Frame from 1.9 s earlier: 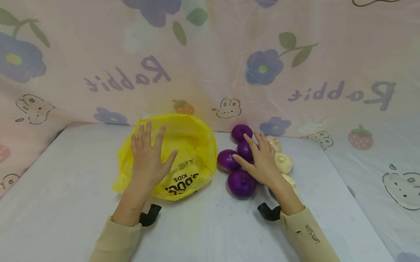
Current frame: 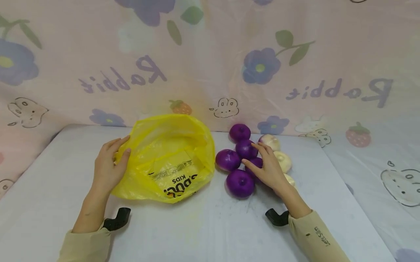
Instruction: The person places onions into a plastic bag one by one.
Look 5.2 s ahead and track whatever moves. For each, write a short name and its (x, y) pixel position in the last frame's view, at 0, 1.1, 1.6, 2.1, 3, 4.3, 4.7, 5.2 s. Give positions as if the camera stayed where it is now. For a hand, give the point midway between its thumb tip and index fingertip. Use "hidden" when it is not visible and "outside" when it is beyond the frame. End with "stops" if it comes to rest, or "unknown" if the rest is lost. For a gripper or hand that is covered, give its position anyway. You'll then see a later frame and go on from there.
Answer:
purple onion: (255, 167) (256, 168) (256, 167) (251, 156) (225, 142) (182, 141) stops
left hand: (128, 144) (129, 144) (129, 145) (132, 145) (133, 146) (134, 147) stops
right hand: (251, 153) (256, 165) (256, 162) (251, 152) (223, 136) (179, 135) (177, 135) (176, 137)

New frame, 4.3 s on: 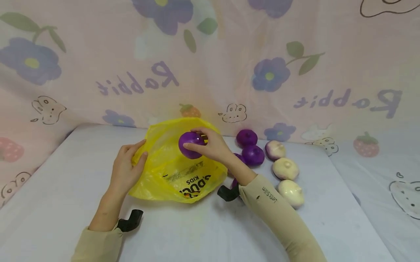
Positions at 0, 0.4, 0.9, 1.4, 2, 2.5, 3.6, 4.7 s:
right hand: (189, 138) (186, 138) (185, 140) (187, 137) (198, 136) (216, 133) (239, 152) (238, 162)

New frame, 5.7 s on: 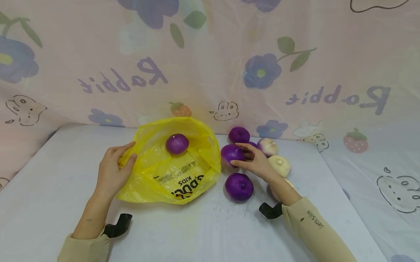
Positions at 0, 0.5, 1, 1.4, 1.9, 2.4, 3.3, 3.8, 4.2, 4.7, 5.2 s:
purple onion: (232, 156) (234, 148) (235, 139) (225, 136) (203, 138) (187, 149) (189, 156) (193, 157) (193, 159) stops
right hand: (236, 153) (238, 146) (240, 137) (230, 132) (208, 135) (190, 146) (189, 155) (192, 155) (194, 157) (199, 153) (206, 152)

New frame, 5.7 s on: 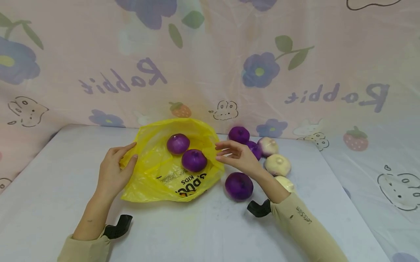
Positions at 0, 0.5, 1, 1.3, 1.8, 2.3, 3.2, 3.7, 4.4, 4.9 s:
purple onion: (239, 186) (239, 186) (239, 186) (239, 186) (239, 185) (239, 185) (239, 172) (215, 163) (187, 172) (184, 180)
right hand: (218, 153) (231, 163) (238, 173) (238, 179) (240, 184) (240, 184) (241, 170) (216, 161) (188, 171) (186, 178)

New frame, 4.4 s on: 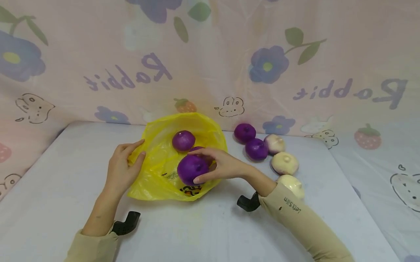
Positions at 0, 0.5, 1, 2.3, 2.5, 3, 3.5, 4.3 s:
purple onion: (193, 170) (189, 178) stops
right hand: (194, 169) (191, 176) (189, 179) (215, 153) (221, 147) (242, 139) (253, 141) (259, 144)

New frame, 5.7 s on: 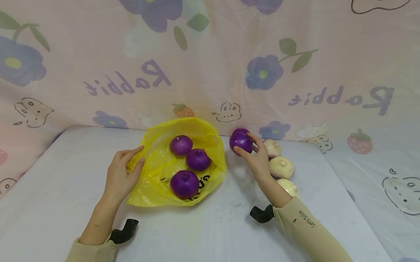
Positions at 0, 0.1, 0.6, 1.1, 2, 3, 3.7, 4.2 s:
purple onion: (241, 144) (238, 142) (226, 138) (210, 137) (183, 153) (174, 161) stops
right hand: (243, 140) (241, 139) (230, 135) (213, 135) (183, 151) (171, 158) (191, 158) (211, 147)

